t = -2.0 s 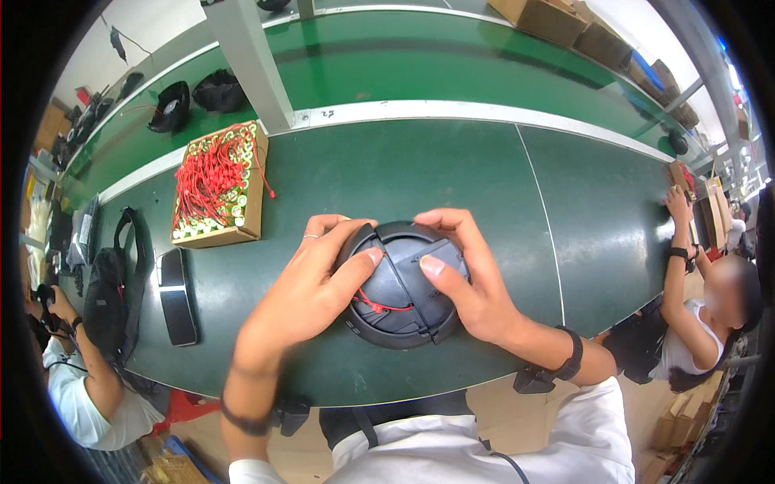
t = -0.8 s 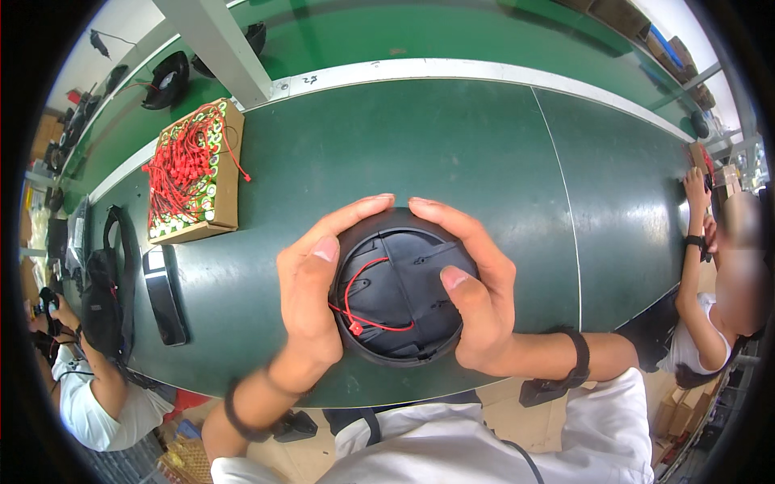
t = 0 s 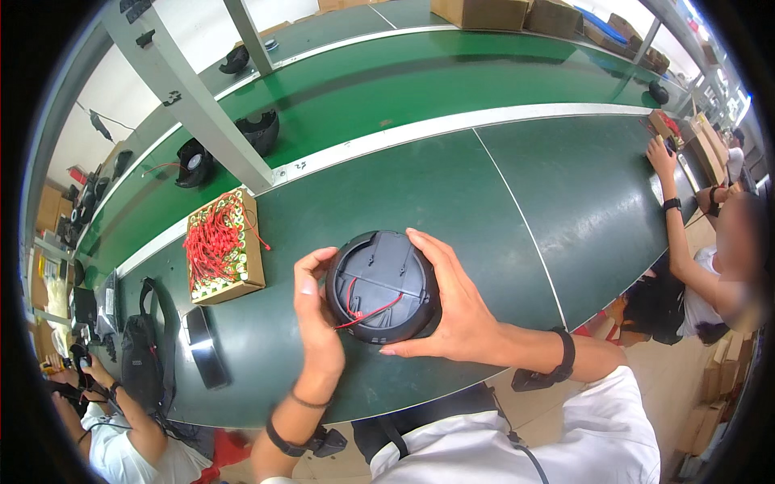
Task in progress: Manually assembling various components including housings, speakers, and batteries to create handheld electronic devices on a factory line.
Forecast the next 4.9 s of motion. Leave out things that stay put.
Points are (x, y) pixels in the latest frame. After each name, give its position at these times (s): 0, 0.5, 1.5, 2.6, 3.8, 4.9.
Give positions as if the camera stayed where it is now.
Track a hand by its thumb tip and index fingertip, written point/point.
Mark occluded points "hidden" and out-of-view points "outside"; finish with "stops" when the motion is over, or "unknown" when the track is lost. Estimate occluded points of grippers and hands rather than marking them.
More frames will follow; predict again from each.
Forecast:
round black assembled housing with red wires: (381, 288) (363, 304) (400, 81) (516, 66) stops
black housing half with speaker: (191, 163) (191, 163) (191, 163) (191, 163) (313, 276) (355, 318)
left hand: (303, 273)/(332, 246) (308, 258)/(365, 238) (319, 242)/(358, 218) (333, 234)/(371, 228) (302, 228)/(342, 211) (362, 245)/(389, 243)
right hand: (390, 348)/(418, 230) (396, 356)/(403, 241) (400, 96)/(444, 65) (283, 141)/(269, 129) (420, 275)/(406, 249) (242, 255)/(249, 243)

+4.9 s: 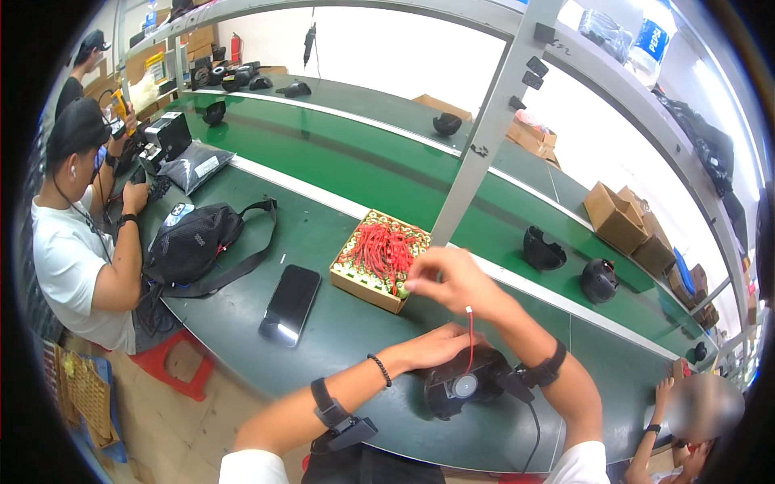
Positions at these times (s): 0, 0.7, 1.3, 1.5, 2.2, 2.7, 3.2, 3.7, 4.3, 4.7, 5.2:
black housing half with speaker: (465, 380) (463, 371) (467, 370) (467, 370) (467, 370) (467, 370) (479, 357) (483, 338) (474, 336) (490, 352) (492, 356)
green battery with red lead: (406, 288) (555, 299) (515, 294) (512, 286) (525, 285) (535, 287) (542, 316) (526, 339) (561, 353) (508, 363) (484, 371)
green battery with red lead: hidden hidden (458, 327) (452, 325) (430, 318) (415, 313) stops
left hand: (479, 338)/(490, 349) (465, 325)/(476, 332) (472, 316)/(478, 307) (461, 303)/(467, 309) (444, 307)/(444, 293) (433, 382)/(411, 327) (451, 391)/(460, 316) (466, 362)/(449, 286) (464, 376)/(448, 299) (464, 387)/(476, 316) (457, 396)/(481, 325)
right hand: (413, 281)/(420, 277) (567, 273)/(556, 281) (523, 292)/(507, 284) (515, 288)/(504, 281) (516, 288)/(518, 273) (544, 292)/(542, 271) (542, 326)/(536, 300) (527, 345)/(533, 324) (555, 363)/(581, 347) (515, 372)/(525, 353) (485, 384)/(492, 368)

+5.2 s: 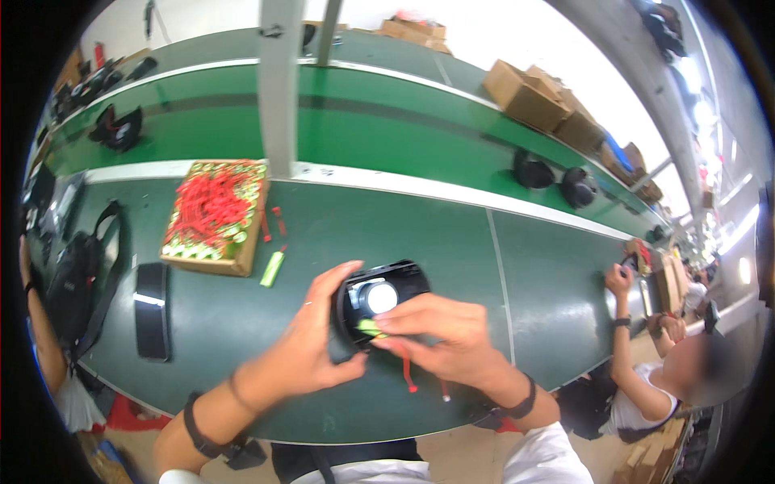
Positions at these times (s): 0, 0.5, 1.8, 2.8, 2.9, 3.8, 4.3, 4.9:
green battery with red lead: (373, 327) (376, 324) (375, 323) (334, 297) (333, 296) (329, 299) (330, 300) (343, 304)
left hand: (360, 358)/(352, 262) (371, 355)/(361, 257) (376, 360)/(362, 258) (314, 310)/(311, 289) (312, 311)/(309, 293) (324, 332)/(322, 327) (327, 332)/(330, 325) (327, 354)/(344, 322)
right hand: (382, 342)/(380, 321) (389, 335)/(387, 320) (402, 347)/(381, 328) (372, 352)/(396, 263) (371, 353)/(395, 264) (366, 356)/(392, 272) (369, 356)/(393, 272) (392, 341)/(355, 314)

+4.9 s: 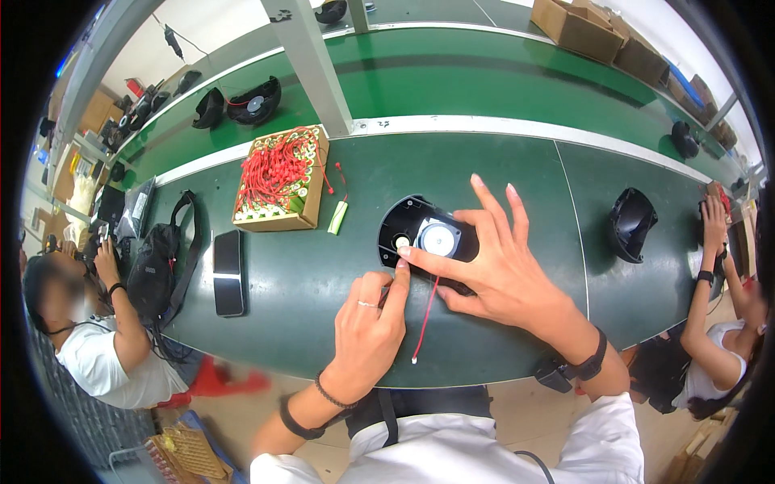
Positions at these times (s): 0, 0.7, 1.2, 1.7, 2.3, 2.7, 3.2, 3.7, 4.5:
black housing half with speaker: (429, 238) (437, 228) (446, 222) (439, 216) (435, 217) (435, 216) (431, 214) (426, 213) (421, 207)
green battery with red lead: (402, 244) (415, 224) (426, 213) (419, 211) (413, 212) (411, 214) (407, 208) (410, 215) (405, 225)
left hand: (390, 297)/(404, 263) (404, 254)/(370, 179) (436, 237)/(425, 172) (429, 232)/(406, 167) (423, 229)/(398, 166) (423, 231)/(394, 168) (423, 226)/(388, 167) (418, 230)/(379, 169) (415, 235)/(362, 165)
right hand: (455, 281)/(410, 252) (462, 271)/(420, 239) (470, 263)/(435, 223) (475, 245)/(475, 230) (487, 240)/(490, 240) (482, 252)/(487, 256) (466, 264)/(468, 258) (466, 266)/(467, 257) (471, 248)/(484, 214)

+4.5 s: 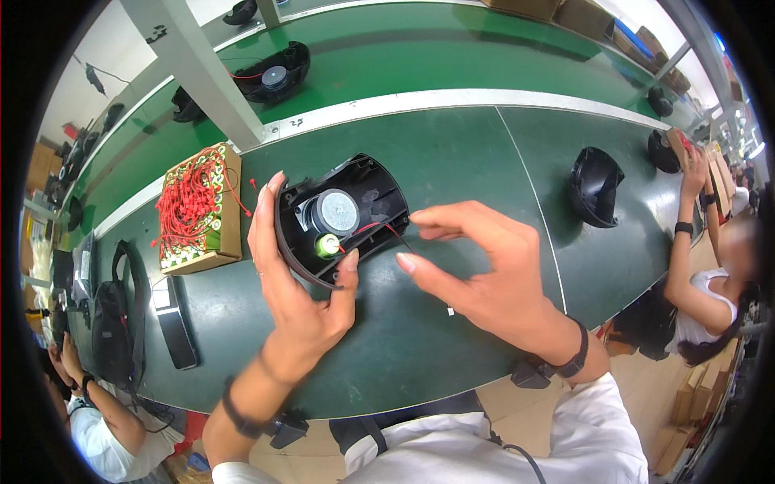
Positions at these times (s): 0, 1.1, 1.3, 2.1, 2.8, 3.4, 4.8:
black housing half with speaker: (341, 220) (336, 212) (334, 205) (313, 211) (319, 219) (356, 268) (387, 285)
empty black housing half: (596, 186) (596, 186) (596, 186) (596, 186) (596, 186) (596, 186) (441, 272)
green battery with red lead: (327, 246) (296, 219) (290, 211) (274, 204) (262, 199) (335, 219) hidden
left hand: (343, 251)/(260, 188) (326, 230)/(264, 183) (314, 218)/(284, 186) (265, 207)/(282, 189) (261, 212)/(272, 184) (328, 230)/(327, 206) (383, 251)/(379, 224)
right hand: (410, 259)/(418, 216) (383, 265)/(390, 253) (378, 258)/(390, 250) (322, 290)/(325, 277) (321, 312)/(322, 291) (618, 191)/(638, 183) (443, 237)/(422, 206)

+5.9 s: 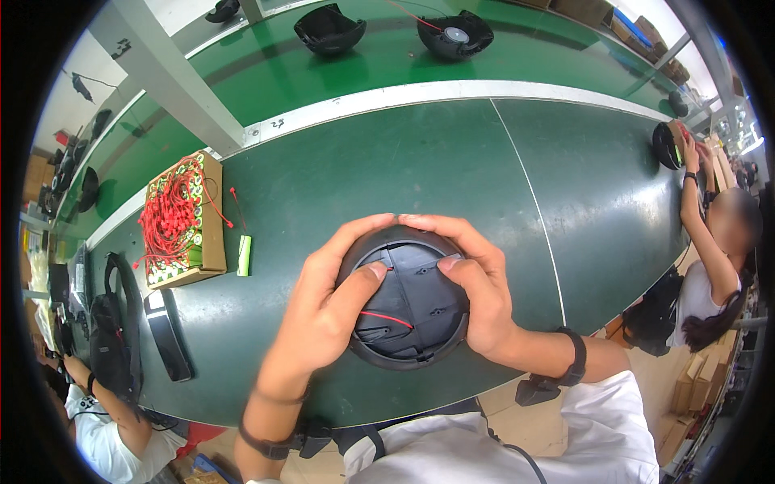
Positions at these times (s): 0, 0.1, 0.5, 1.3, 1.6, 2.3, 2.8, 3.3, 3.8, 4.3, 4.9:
black housing half with speaker: (379, 296) (379, 301) (384, 294) (379, 280) (378, 275) (353, 274) (325, 161) (322, 56) (332, 49) stops
empty black housing half: (430, 287) (431, 292) (424, 262) (377, 218) (369, 216) (323, 217) (309, 108) (317, 29) (311, 4) stops
left hand: (378, 268)/(393, 222) (377, 269)/(393, 221) (342, 248)/(362, 219) (308, 225)/(352, 186) (318, 225)/(338, 186) (288, 209)/(319, 176) (242, 194)/(267, 154) (266, 198)/(288, 163) (264, 201)/(289, 170) (264, 206)/(290, 178) (275, 196)/(300, 171)
right hand: (446, 261)/(408, 221) (445, 263)/(407, 222) (459, 186)/(441, 169) (449, 204)/(408, 181) (438, 185)/(393, 173) (386, 270)/(373, 168) (328, 207)/(368, 81) (313, 83)/(367, 18) (310, 30)/outside unknown

